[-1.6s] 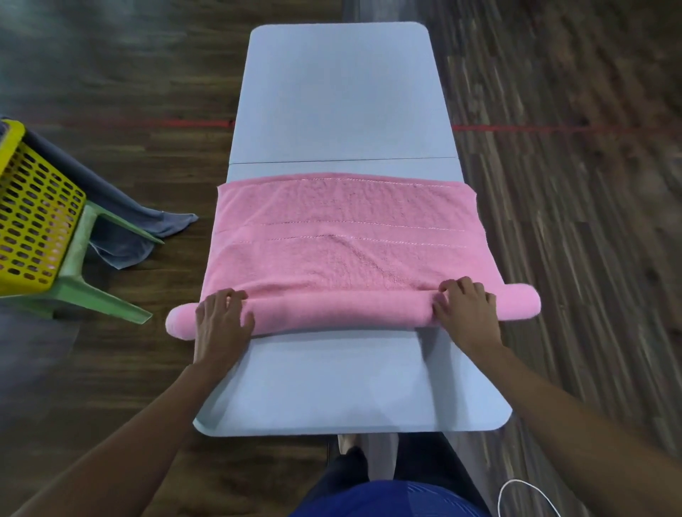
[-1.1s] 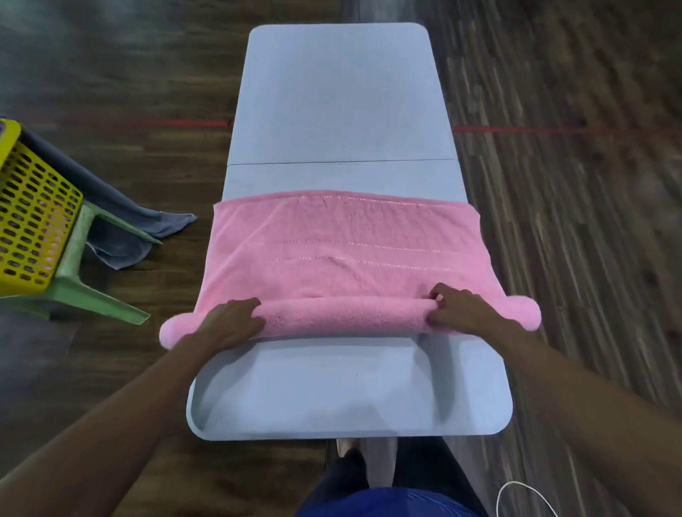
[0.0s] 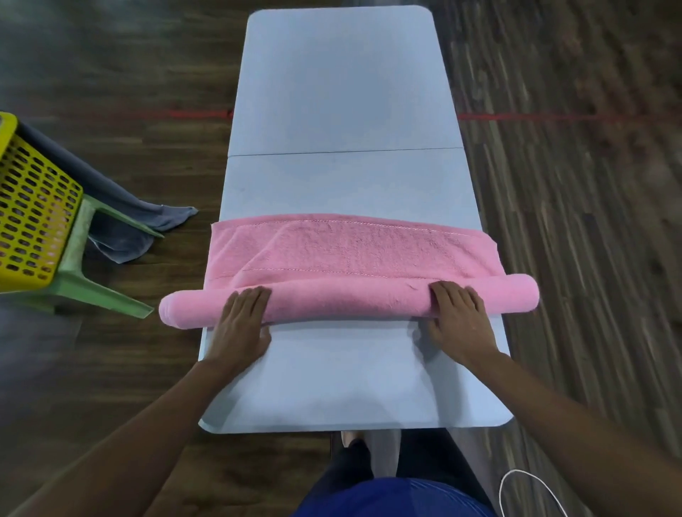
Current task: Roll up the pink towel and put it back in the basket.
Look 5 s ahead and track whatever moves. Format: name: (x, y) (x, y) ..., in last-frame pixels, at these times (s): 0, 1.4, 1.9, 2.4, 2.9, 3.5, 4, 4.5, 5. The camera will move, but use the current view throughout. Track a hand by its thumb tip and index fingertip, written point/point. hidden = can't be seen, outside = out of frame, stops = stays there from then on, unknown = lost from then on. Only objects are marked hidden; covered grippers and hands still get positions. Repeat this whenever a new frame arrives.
pink towel: (350, 281) (354, 297) (353, 277) (358, 249) (364, 292) (353, 300) (282, 332) outside outside
left hand: (260, 331)/(264, 297) (285, 324)/(272, 294) (280, 302)/(270, 270) (347, 303)/(319, 303) (340, 321)/(354, 320) (294, 341)/(274, 314) (194, 388)/(184, 372) outside outside
right hand: (435, 317)/(437, 293) (426, 319)/(429, 285) (426, 292)/(428, 259) (389, 300)/(409, 289) (354, 302)/(407, 292) (338, 325)/(387, 283) (270, 352)/(298, 296) outside outside

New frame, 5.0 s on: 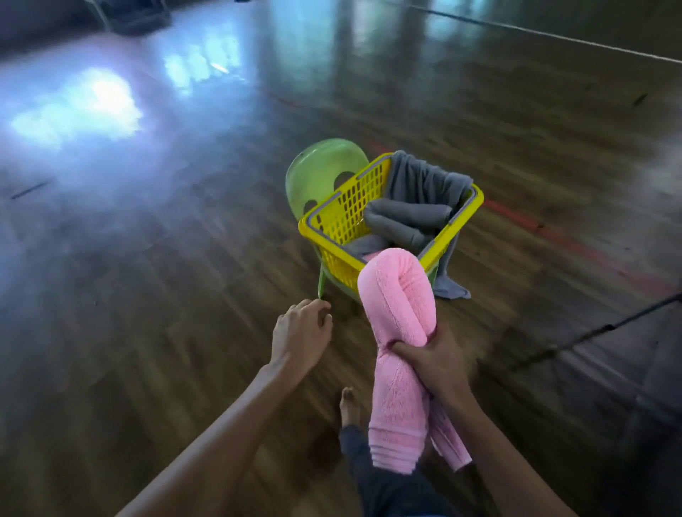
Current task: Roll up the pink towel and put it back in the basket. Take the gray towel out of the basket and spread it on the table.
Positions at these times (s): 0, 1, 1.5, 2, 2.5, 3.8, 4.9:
pink towel: (399, 336) (363, 256) (362, 266) (375, 247) stops
gray towel with white tag: (437, 187) (437, 187) (437, 187) (437, 187) (437, 187) (416, 183) (415, 181)
left hand: (325, 315)/(329, 305) (333, 209)/(339, 193) (330, 210)/(339, 192) (363, 199)/(370, 197) (494, 211)/(498, 212) (465, 183)/(464, 185) (459, 171)/(461, 168)
right hand: (388, 342)/(416, 313) (356, 268)/(366, 245) (357, 276)/(368, 255) (384, 212)/(386, 208) (527, 220)/(526, 218) (475, 184)/(454, 177) (468, 172)/(460, 169)

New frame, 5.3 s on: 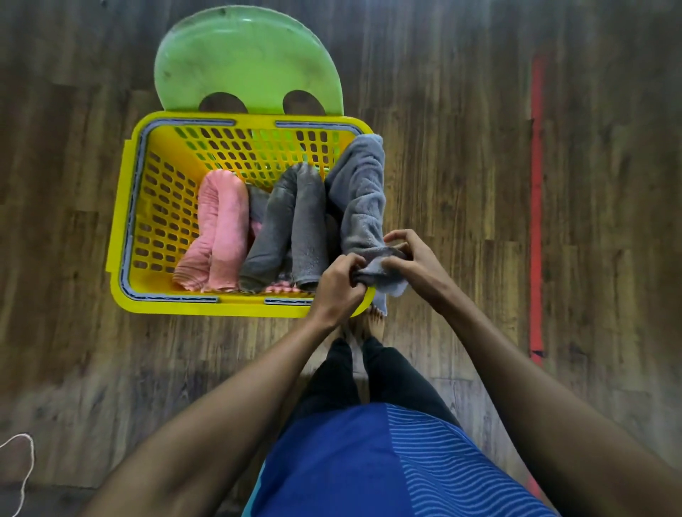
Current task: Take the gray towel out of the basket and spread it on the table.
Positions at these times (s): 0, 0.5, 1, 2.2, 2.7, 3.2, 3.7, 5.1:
gray towel with white tag: (362, 203) (366, 206) (390, 241) (414, 251) (424, 234) (420, 230) (449, 236) (466, 236)
left hand: (362, 281)/(366, 267) (378, 260)/(385, 260) (376, 238)/(367, 246) (487, 178)/(454, 185) (469, 124)/(461, 133) (555, 113)/(529, 119) (472, 171)/(461, 195) (516, 123)/(492, 148)
right hand: (383, 264)/(383, 244) (400, 263)/(400, 247) (480, 217)/(472, 219) (472, 209)/(467, 209) (513, 189)/(514, 178) (563, 102)/(559, 101) outside outside

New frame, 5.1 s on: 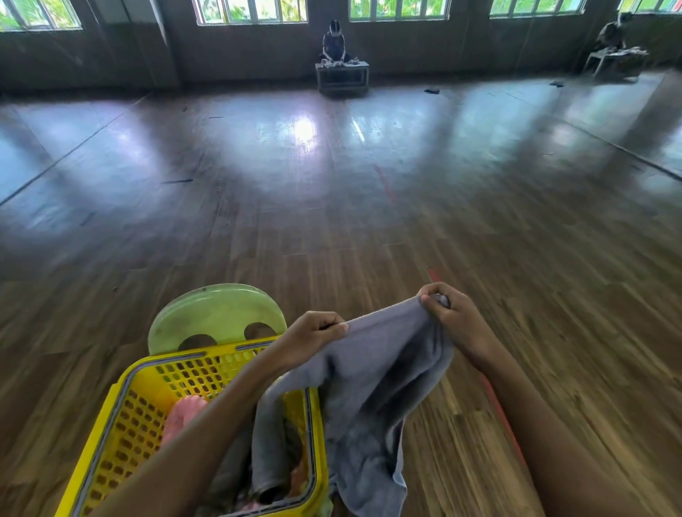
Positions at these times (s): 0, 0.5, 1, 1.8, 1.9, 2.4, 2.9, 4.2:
gray towel with white tag: (371, 400) (373, 401) (380, 397) (391, 383) (397, 382) (495, 423) outside hidden
left hand: (349, 325)/(345, 338) (368, 322)/(365, 334) (385, 311)/(380, 318) (399, 297)/(389, 305) (397, 297)/(392, 306) (625, 332)/(607, 345) outside unknown
right hand: (422, 299)/(417, 302) (399, 309)/(403, 316) (391, 318)/(385, 312) (416, 292)/(415, 297) (437, 293)/(437, 299) outside unknown

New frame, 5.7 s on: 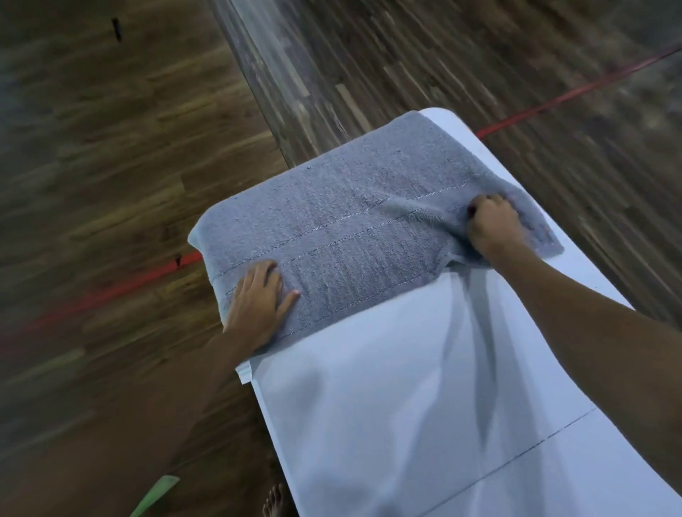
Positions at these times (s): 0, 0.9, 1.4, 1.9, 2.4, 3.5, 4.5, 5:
gray towel with white tag: (346, 219) (394, 297) (453, 371) (507, 461) (517, 477) (545, 455) stops
left hand: (297, 289)/(278, 285) outside/(399, 487) outside outside outside outside outside outside
right hand: (475, 213)/(477, 212) (591, 427)/(622, 379) outside outside outside unknown

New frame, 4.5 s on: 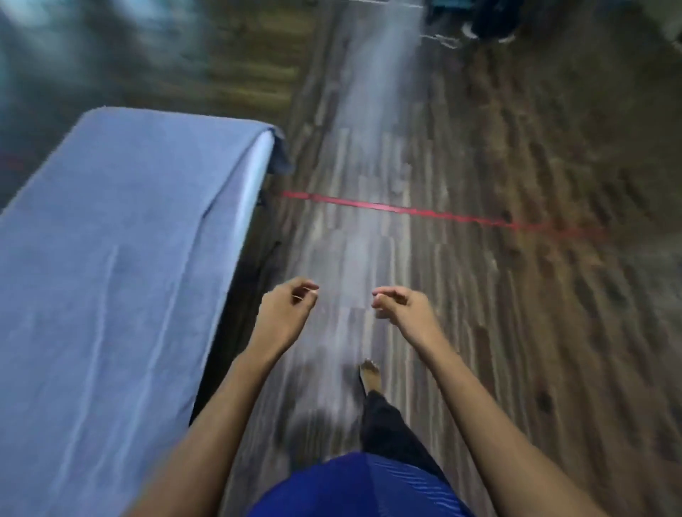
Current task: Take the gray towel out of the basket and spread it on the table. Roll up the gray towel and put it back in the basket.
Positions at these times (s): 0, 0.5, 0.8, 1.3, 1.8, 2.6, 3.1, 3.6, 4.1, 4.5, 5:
gray towel with white tag: (112, 293) (112, 293) (119, 270) (132, 248) (136, 250) (130, 239) (114, 296) (114, 296) (114, 296) (114, 296) (104, 288)
left hand: (315, 293)/(318, 291) (216, 293)/(214, 292) (226, 314)/(211, 298) (216, 305)/(210, 311) (228, 313)/(218, 306) (144, 458)/(110, 477) outside outside outside outside outside
right hand: (378, 301)/(371, 298) (260, 239)/(252, 241) (251, 223)/(229, 219) (261, 219)/(248, 220) (264, 190)/(241, 189) (187, 342)/(160, 351) (82, 490)/(83, 485) outside outside outside outside

